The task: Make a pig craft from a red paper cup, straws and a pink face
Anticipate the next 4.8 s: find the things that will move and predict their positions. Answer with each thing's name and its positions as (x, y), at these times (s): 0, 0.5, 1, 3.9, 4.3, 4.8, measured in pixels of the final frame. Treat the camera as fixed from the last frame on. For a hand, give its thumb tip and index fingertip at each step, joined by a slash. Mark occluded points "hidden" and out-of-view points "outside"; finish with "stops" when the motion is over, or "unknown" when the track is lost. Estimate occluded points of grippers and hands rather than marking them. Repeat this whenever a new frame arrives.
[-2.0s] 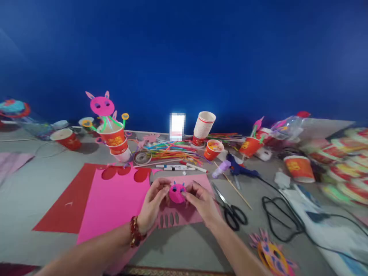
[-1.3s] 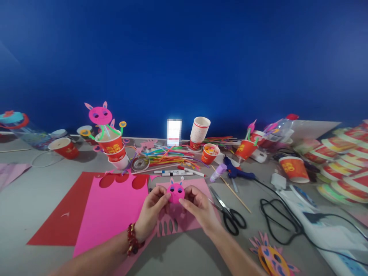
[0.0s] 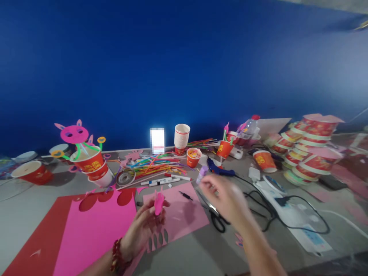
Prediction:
blue hot glue gun: (217, 169) (214, 169) (243, 161) (191, 203) stops
right hand: (203, 184)/(202, 186) (224, 175)/(216, 168) (230, 166)/(227, 167) (188, 208)/(194, 210) stops

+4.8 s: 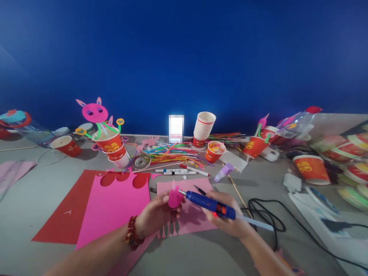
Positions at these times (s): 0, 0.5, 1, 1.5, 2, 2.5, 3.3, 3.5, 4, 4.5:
pink paper pig face: (175, 199) (176, 200) (176, 200) (175, 200) (175, 197) (175, 199) (175, 197) (173, 198) (179, 190) (178, 191)
blue hot glue gun: (212, 205) (208, 206) (208, 205) (206, 207) (278, 181) (243, 171) (244, 174) stops
left hand: (170, 197)/(181, 198) (171, 198)/(180, 201) (171, 198)/(181, 200) (171, 198)/(178, 200) (170, 197)/(180, 196) (171, 199)/(180, 191) (170, 199)/(176, 192) (171, 200)/(174, 190) (172, 194)/(169, 195) (165, 189)/(164, 199)
right hand: (206, 208)/(213, 214) (204, 210)/(210, 214) (203, 209)/(211, 214) (203, 211)/(210, 216) (258, 179)/(251, 182) (249, 177)/(244, 169) (183, 212)/(188, 210) (175, 208)/(176, 209) (181, 196)/(188, 200) (184, 194)/(189, 199)

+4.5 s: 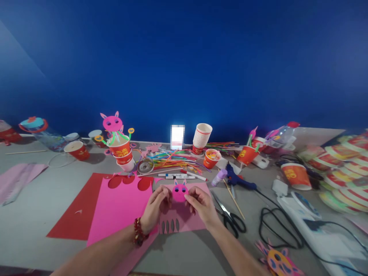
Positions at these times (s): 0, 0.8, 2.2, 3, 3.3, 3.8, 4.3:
pink paper pig face: (180, 192) (180, 193) (176, 200) (187, 230) (191, 233) (191, 240) (172, 268)
white marker with red ends: (194, 176) (194, 176) (192, 167) (189, 199) (191, 202) (192, 198) (213, 185)
left hand: (169, 190)/(167, 199) (173, 193)/(170, 199) (169, 201)/(169, 204) (178, 222)/(182, 228) (185, 235)/(178, 241) (181, 222)/(175, 229) (163, 225)/(162, 238)
right hand: (185, 194)/(189, 199) (185, 193)/(189, 200) (198, 171)/(197, 169) (184, 197)/(186, 202) (185, 194)/(185, 207) (187, 188)/(187, 203) (204, 173)/(204, 191)

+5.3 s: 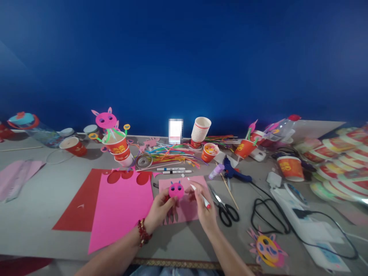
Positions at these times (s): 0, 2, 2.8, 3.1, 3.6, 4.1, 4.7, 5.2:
white marker with red ends: (201, 196) hidden (202, 209) (197, 213) (194, 211) stops

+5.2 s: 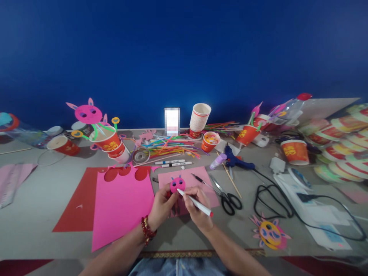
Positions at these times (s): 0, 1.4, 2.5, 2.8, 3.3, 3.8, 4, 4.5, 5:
pink paper pig face: (178, 186) (178, 186) hidden hidden (182, 205) (170, 182) (167, 184) (146, 170) (144, 176)
white marker with red ends: (196, 203) (195, 203) (203, 190) (195, 196) (197, 192) (184, 199) (183, 204) (189, 165) (182, 156)
left hand: (180, 190)/(179, 192) (180, 190)/(179, 192) (186, 220)/(187, 222) (187, 224)/(188, 229) (183, 210)/(183, 207) (173, 188)/(175, 186) (170, 189)/(174, 187) (151, 176)/(151, 173) (150, 180)/(151, 179)
right hand: (185, 194)/(185, 196) (185, 195)/(184, 196) (195, 190)/(195, 195) (187, 200)/(187, 203) (184, 200)/(183, 200) (172, 200)/(175, 204) (172, 203)/(173, 209) (186, 165)/(184, 167) (149, 177)/(149, 170)

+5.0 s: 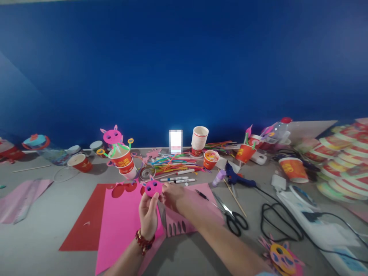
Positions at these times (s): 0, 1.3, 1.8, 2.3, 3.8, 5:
pink paper pig face: (152, 189) (185, 187) (181, 192) (174, 183) (172, 185) (172, 185)
left hand: (157, 193)/(158, 193) (170, 198)/(170, 212) (174, 199)/(172, 200) (169, 185)/(168, 190) (160, 165)/(161, 168) unknown
right hand: (155, 193)/(155, 186) (188, 191)/(191, 196) (187, 194)/(189, 200) (193, 189)/(193, 195) (190, 196)/(195, 204) (186, 200)/(185, 204)

